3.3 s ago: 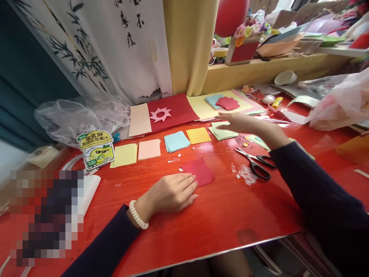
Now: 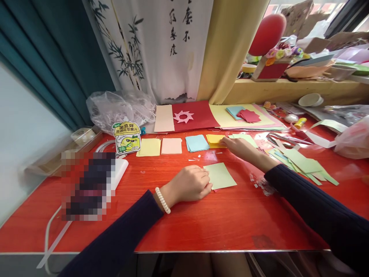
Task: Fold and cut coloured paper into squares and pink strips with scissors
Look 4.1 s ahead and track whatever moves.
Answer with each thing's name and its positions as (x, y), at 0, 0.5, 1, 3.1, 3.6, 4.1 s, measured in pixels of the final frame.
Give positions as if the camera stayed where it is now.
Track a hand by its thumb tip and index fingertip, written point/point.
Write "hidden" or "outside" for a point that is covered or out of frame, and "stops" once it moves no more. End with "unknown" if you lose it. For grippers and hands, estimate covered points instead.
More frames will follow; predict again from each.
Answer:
bright yellow paper square: (216, 139) (216, 140) hidden (219, 199) stops
light blue paper square: (197, 142) (197, 142) (197, 142) (197, 142) (213, 170) (221, 170)
left hand: (211, 184)/(206, 185) (211, 184)/(205, 186) (211, 183)/(206, 184) (194, 144)/(195, 144) (207, 168)/(209, 168) (174, 150)/(175, 149)
right hand: (223, 148)/(221, 142) (237, 144)/(220, 142) unknown

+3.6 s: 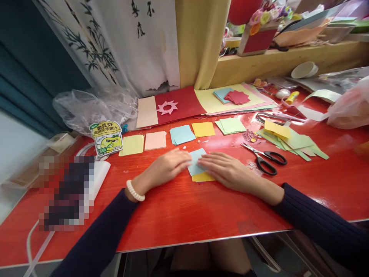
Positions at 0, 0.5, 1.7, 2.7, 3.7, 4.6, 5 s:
light blue paper square: (197, 161) (205, 159) (205, 159) (205, 159) (205, 156) (222, 149) (226, 145)
peach paper square: (156, 140) (157, 140) (196, 173) (196, 173) (196, 170) hidden hidden
pale yellow paper square: (132, 145) (132, 145) (136, 143) (136, 145) (214, 177) (209, 155) (212, 154)
left hand: (187, 160)/(192, 159) (156, 145)/(158, 143) (139, 148)/(133, 139) (133, 142)/(134, 143) (206, 184)/(202, 162) (210, 160)/(204, 141) (214, 163)/(199, 138)
right hand: (209, 171)/(198, 163) (210, 188)/(198, 176) (211, 183)/(203, 181) (211, 189)/(202, 184) (220, 199)/(203, 160) (220, 153)/(230, 127) (219, 157)/(218, 146)

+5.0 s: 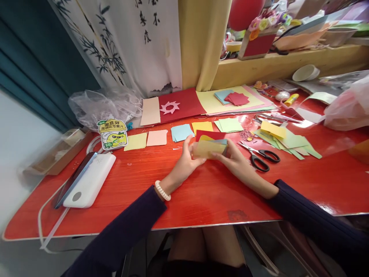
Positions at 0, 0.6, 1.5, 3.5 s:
pale yellow paper square: (208, 150) (212, 156) (211, 166) (208, 178)
left hand: (209, 158)/(196, 136) (203, 161)/(218, 144) (203, 165)/(210, 152) (210, 122)/(214, 126)
right hand: (212, 152)/(213, 143) (211, 162)/(211, 139) (212, 161)/(210, 143) (211, 159)/(206, 155)

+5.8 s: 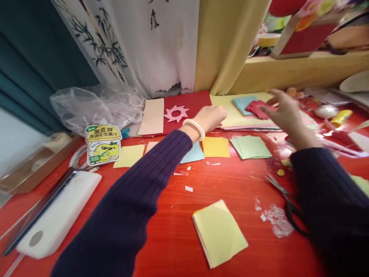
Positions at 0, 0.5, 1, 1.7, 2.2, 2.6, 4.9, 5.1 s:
large pale yellow paper sheet: (236, 115) (235, 109) (233, 103) (233, 102) (240, 100) (241, 101) (235, 106) (235, 106)
left hand: (219, 117)/(220, 120) (225, 128)/(221, 126) unknown

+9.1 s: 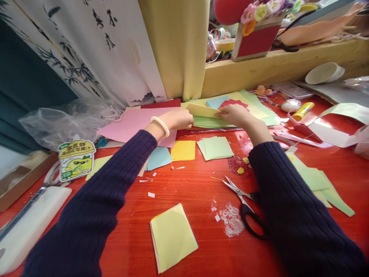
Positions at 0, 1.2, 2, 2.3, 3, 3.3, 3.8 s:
large pale yellow paper sheet: (205, 110) (199, 99) stops
large light green paper sheets: (209, 122) (256, 107) stops

